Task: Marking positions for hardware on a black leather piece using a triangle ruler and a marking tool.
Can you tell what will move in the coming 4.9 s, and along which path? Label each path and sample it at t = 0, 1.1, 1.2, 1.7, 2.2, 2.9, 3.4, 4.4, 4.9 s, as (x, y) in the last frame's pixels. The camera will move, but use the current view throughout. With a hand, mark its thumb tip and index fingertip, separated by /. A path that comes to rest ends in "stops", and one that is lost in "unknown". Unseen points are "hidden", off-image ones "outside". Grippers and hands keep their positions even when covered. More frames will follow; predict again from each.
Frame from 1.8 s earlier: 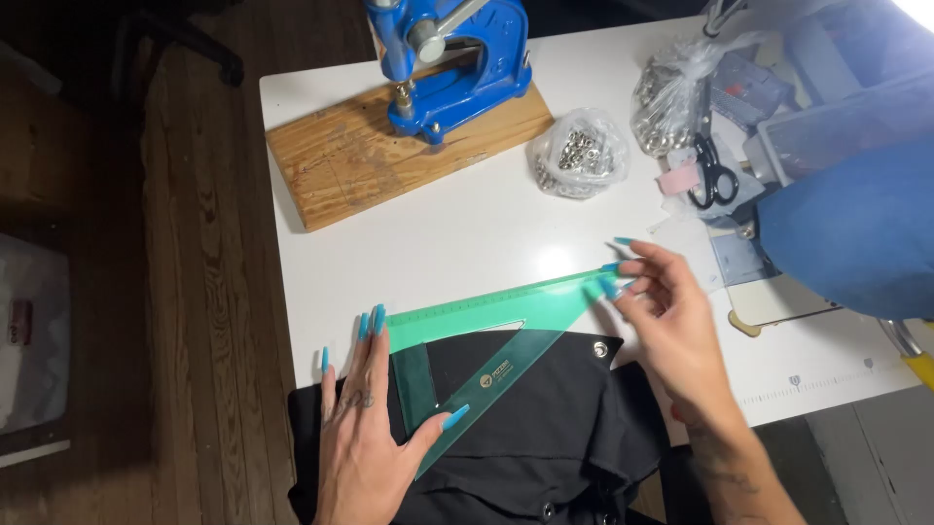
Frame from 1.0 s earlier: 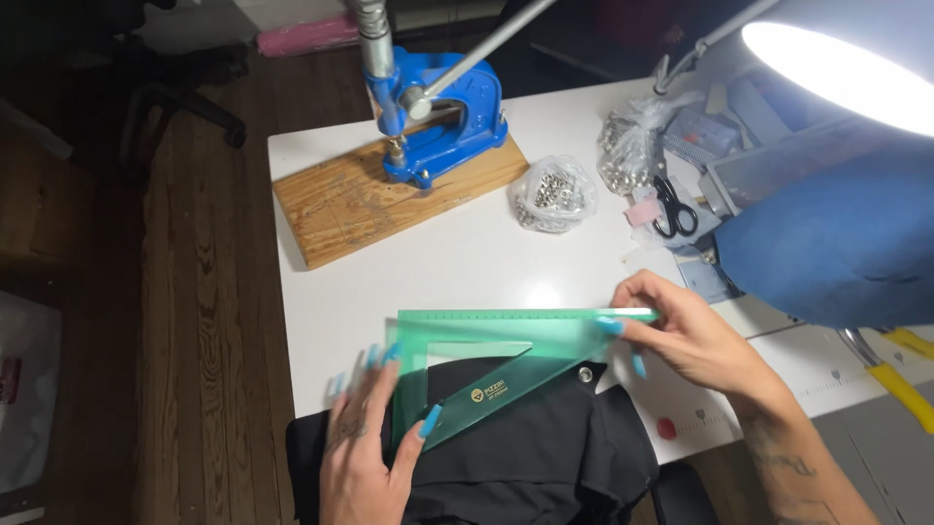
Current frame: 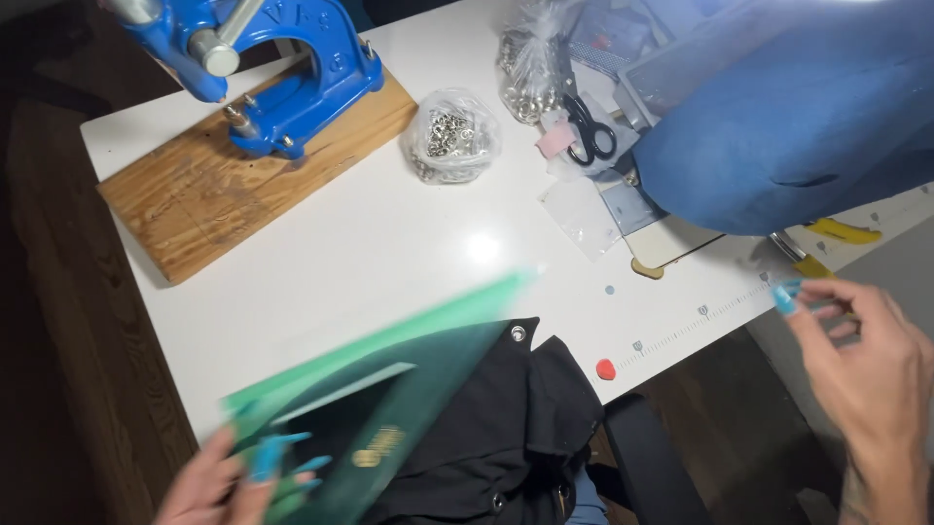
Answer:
green triangle ruler: (355, 413) (490, 410) (495, 402) (502, 396) (509, 391) (510, 394) stops
red tailor's chalk: (606, 369) hidden hidden hidden hidden hidden hidden (673, 301) (668, 300)
left hand: (276, 451)/(264, 413) (433, 433)/(391, 380) (445, 420)/(398, 381) (462, 407)/(406, 374) (467, 401)/(428, 380) (474, 405)/(429, 385) (478, 406)/(430, 384) (472, 405)/(432, 399) (517, 448)/(494, 385)
right hand: (792, 306)/(808, 287) (647, 308)/(654, 296) (625, 306)/(625, 296) (642, 293)/(652, 291) (642, 284)/(653, 283) (651, 286)/(663, 286) (670, 290)/(682, 293) (653, 285)/(657, 282) (648, 286)/(653, 283)

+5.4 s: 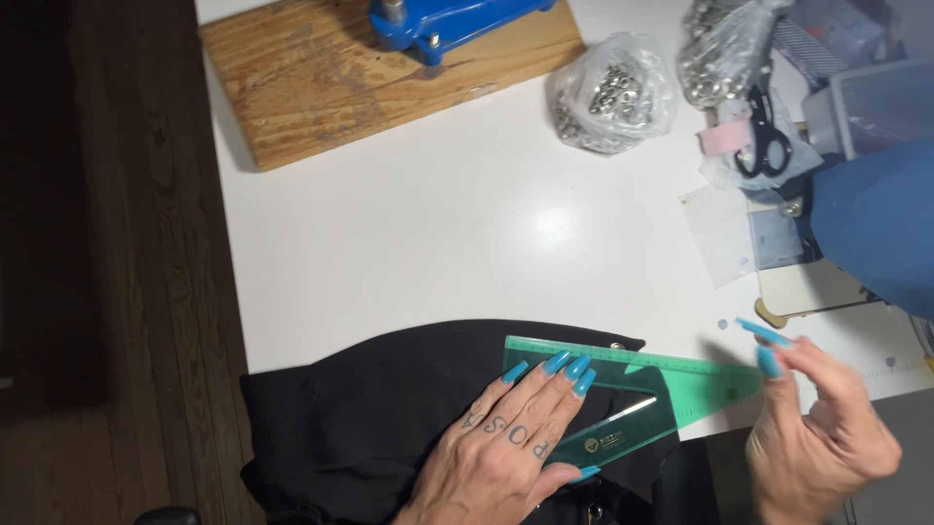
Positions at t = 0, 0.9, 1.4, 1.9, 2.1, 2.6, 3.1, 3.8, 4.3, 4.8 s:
left hand: (579, 470)/(579, 392) (558, 471)/(562, 390) (557, 474)/(561, 394) (558, 479)/(559, 399) stops
right hand: (773, 347)/(784, 348) (613, 342)/(633, 337) (605, 351)/(618, 337) (606, 345)/(618, 348) (602, 346)/(610, 345) (630, 341)/(638, 340) (621, 351)/(603, 332) (627, 356)/(591, 320) (624, 330)/(605, 323) (636, 342)/(630, 337)

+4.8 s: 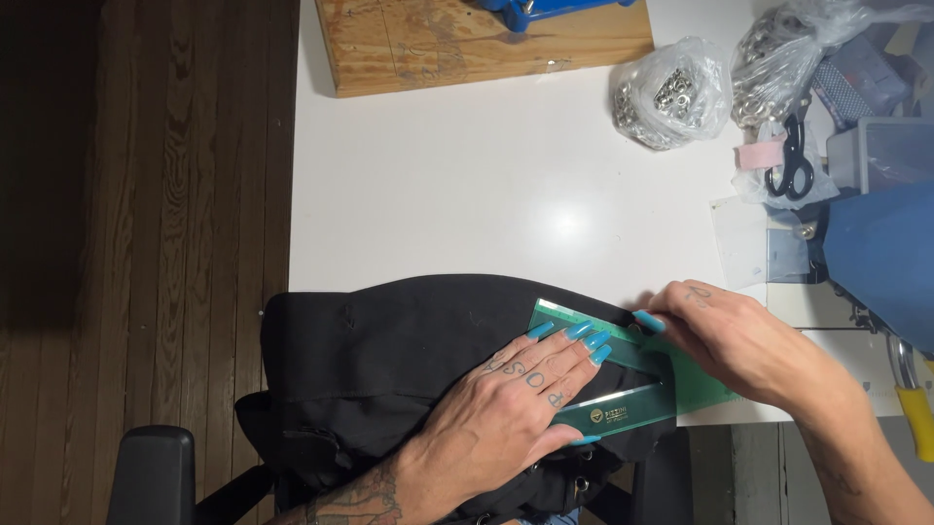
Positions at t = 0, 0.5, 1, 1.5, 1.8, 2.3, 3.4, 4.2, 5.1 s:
right hand: (662, 325)/(654, 322) (639, 324)/(629, 309) (657, 318)/(661, 320) (626, 323)/(613, 308) (623, 321)/(614, 312) (622, 313)/(615, 302) (623, 312)/(604, 301) (604, 316)/(585, 297) (638, 308)/(642, 304)

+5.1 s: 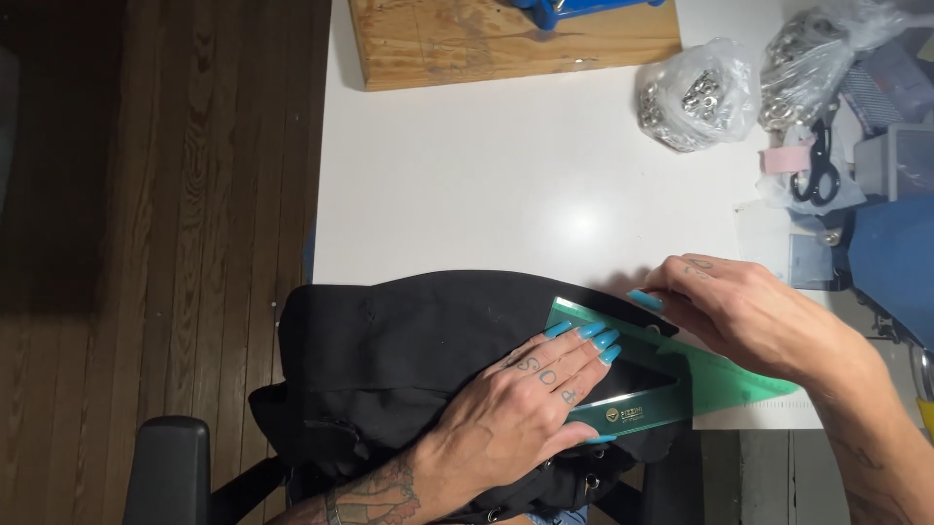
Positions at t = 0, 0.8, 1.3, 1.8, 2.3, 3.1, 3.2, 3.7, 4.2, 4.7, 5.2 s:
red tailor's chalk: hidden (706, 346) (647, 312) (608, 291) (596, 291) (592, 290) (591, 290) (588, 289) (574, 291) (709, 279) (795, 359)
left hand: (591, 434)/(602, 364) (596, 428)/(603, 352) (594, 421)/(600, 348) (589, 424)/(603, 353) (590, 424)/(604, 351) (591, 431)/(601, 358) (590, 434)/(601, 358) (591, 435)/(604, 354) (586, 438)/(603, 352) (593, 436)/(605, 360) (572, 393)/(573, 338)
right hand: (660, 306)/(664, 303) (716, 367)/(723, 349) (657, 322)/(655, 326) (622, 299)/(613, 294) (605, 305)/(592, 285) (676, 292)/(674, 285) (677, 302)/(679, 299) (604, 307)/(599, 292) (587, 305)/(585, 290) (722, 302)/(715, 284) (807, 366)/(807, 366)

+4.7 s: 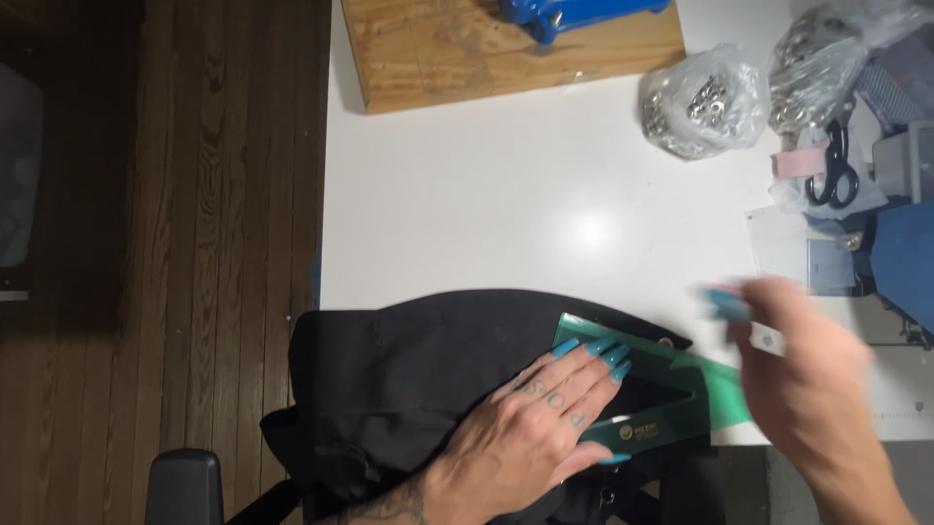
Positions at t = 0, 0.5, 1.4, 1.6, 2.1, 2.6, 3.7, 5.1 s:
green triangle ruler: (633, 392) (642, 401) (557, 395) (550, 391) (547, 383) (529, 401) (535, 407) (571, 380)
red tailor's chalk: (722, 292) (816, 372) (720, 327) (715, 335) (653, 357) hidden (838, 356) (807, 328)
left hand: (606, 458)/(615, 380) (582, 415)/(581, 360) (498, 383)/(487, 346) (495, 379)/(484, 339) (522, 388)/(538, 355) (547, 406)/(555, 341) (546, 410)/(556, 341) (533, 363)/(513, 324)
right hand: (737, 315)/(729, 297) (829, 380)/(830, 379) (730, 342)/(745, 331) (722, 340)/(724, 334) (667, 375)/(666, 360) (606, 326)/(604, 318) (865, 355)/(830, 359) (826, 326)/(792, 338)

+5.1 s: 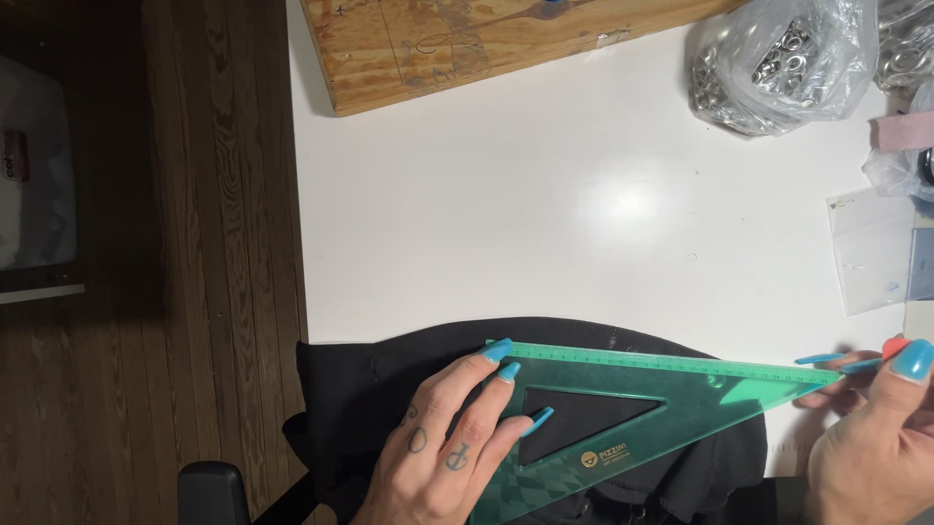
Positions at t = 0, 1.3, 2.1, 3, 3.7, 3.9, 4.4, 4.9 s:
green triangle ruler: (585, 419) (588, 408) (581, 417) (569, 422) (558, 430) (556, 433) stops
red tailor's chalk: (897, 350) (905, 368) hidden (616, 334) (572, 342) (573, 343) (575, 346) hidden
left hand: (532, 416)/(505, 375) (536, 380)/(455, 319) (526, 391)/(463, 330) (556, 502)/(553, 417) (548, 514)/(542, 426) (545, 519)/(538, 425) stops
right hand: (927, 352)/(875, 357) (929, 373)/(893, 351) outside/(923, 381) (632, 360)/(633, 342) (589, 371)/(579, 340) (628, 363)/(577, 339) (603, 369)/(591, 352) (616, 375)/(562, 331)

